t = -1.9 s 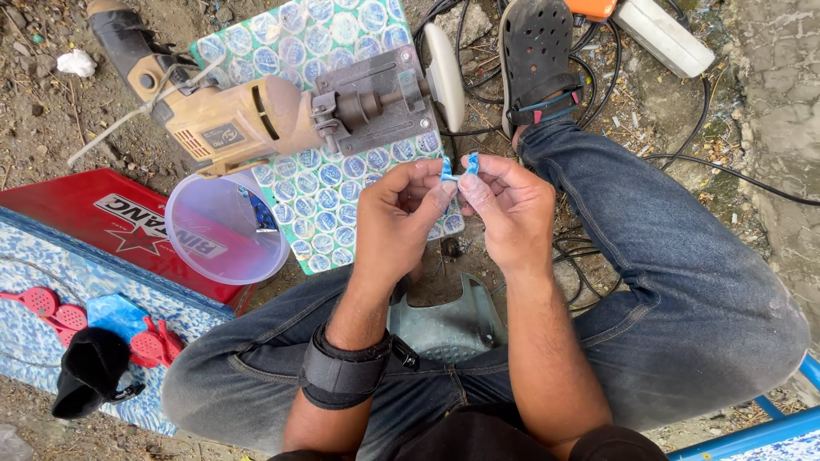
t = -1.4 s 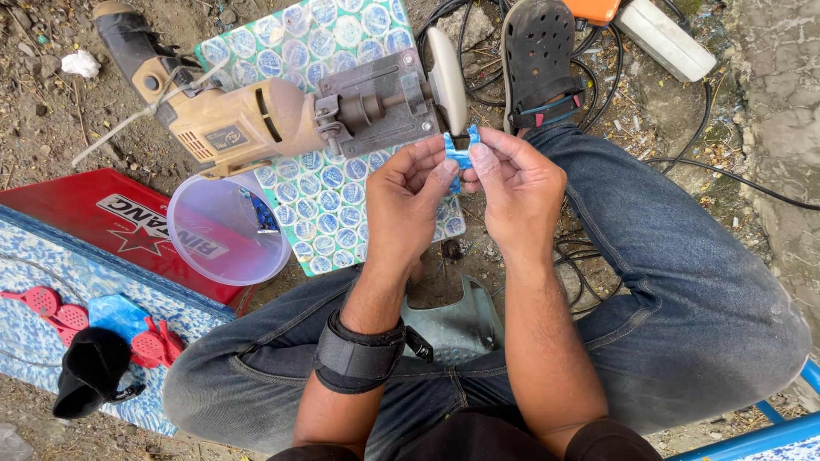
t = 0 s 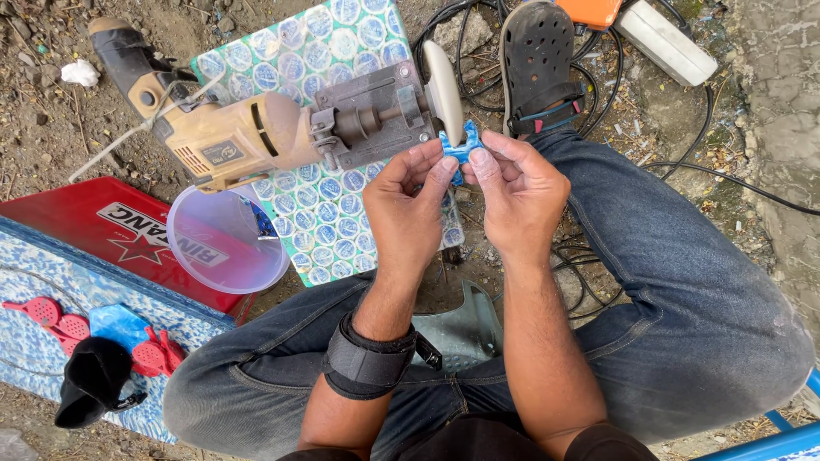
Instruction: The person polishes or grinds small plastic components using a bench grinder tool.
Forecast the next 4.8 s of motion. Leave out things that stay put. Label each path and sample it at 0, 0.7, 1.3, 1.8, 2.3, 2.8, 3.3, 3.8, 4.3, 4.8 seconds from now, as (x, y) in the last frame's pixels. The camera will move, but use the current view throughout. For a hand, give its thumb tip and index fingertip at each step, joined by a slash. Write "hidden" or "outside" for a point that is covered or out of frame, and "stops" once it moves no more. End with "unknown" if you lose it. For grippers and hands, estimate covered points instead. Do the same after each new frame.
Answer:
small blue and white marbled plastic piece: (460, 149) (460, 148) (456, 150) (455, 151) (464, 200) (452, 156) (454, 145) (475, 168) (482, 177) (484, 171)
left hand: (450, 164)/(442, 145) (451, 164)/(439, 147) (440, 164)/(429, 147) (440, 165)/(431, 149) (462, 205)/(462, 187) (438, 168)/(427, 154) (440, 157)/(427, 147) (466, 197)/(452, 194) (451, 200)/(437, 173) (457, 168)/(457, 154)
right hand: (478, 156)/(484, 136) (480, 155)/(487, 139) (467, 160)/(480, 147) (470, 160)/(483, 148) (488, 196)/(494, 179) (468, 158)/(475, 145) (471, 148)/(478, 135) (482, 179)/(481, 153) (479, 191)/(467, 168) (475, 182)/(472, 148)

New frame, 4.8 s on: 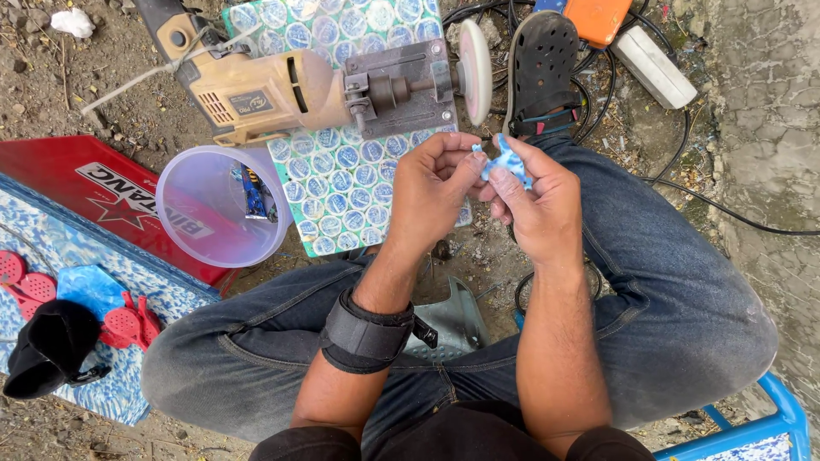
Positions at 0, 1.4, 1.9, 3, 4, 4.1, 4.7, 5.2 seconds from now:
small blue and white marbled plastic piece: (505, 163) (488, 117) (491, 119) (501, 139) (493, 149) (496, 150) (486, 144) (479, 138)
left hand: (479, 157)/(479, 144) (459, 130)/(466, 128) (461, 131)/(467, 129) (470, 154)/(468, 147) (446, 152)/(444, 138) (425, 138)/(418, 130) (464, 151)/(461, 132) (459, 145)/(460, 131)
right hand: (496, 172)/(495, 141) (504, 101)/(494, 104) (511, 107)/(504, 106) (519, 139)/(517, 125) (506, 142)/(509, 132) (512, 140)/(512, 130) (502, 144)/(515, 111) (497, 149)/(510, 108)

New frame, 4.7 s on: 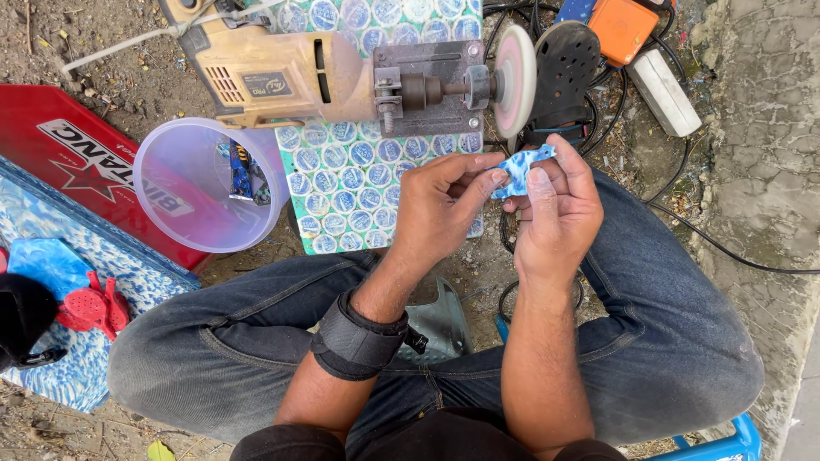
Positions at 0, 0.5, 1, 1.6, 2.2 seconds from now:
small blue and white marbled plastic piece: (520, 172) (514, 164) (497, 154) stops
left hand: (499, 177)/(498, 156) (494, 169)/(495, 153) (480, 162)/(483, 156) (480, 162)/(480, 156) (481, 171)/(485, 161)
right hand: (537, 173)/(553, 141) (531, 178)/(549, 137) (503, 162)/(520, 123) (510, 160)/(513, 126) (521, 165)/(514, 133)

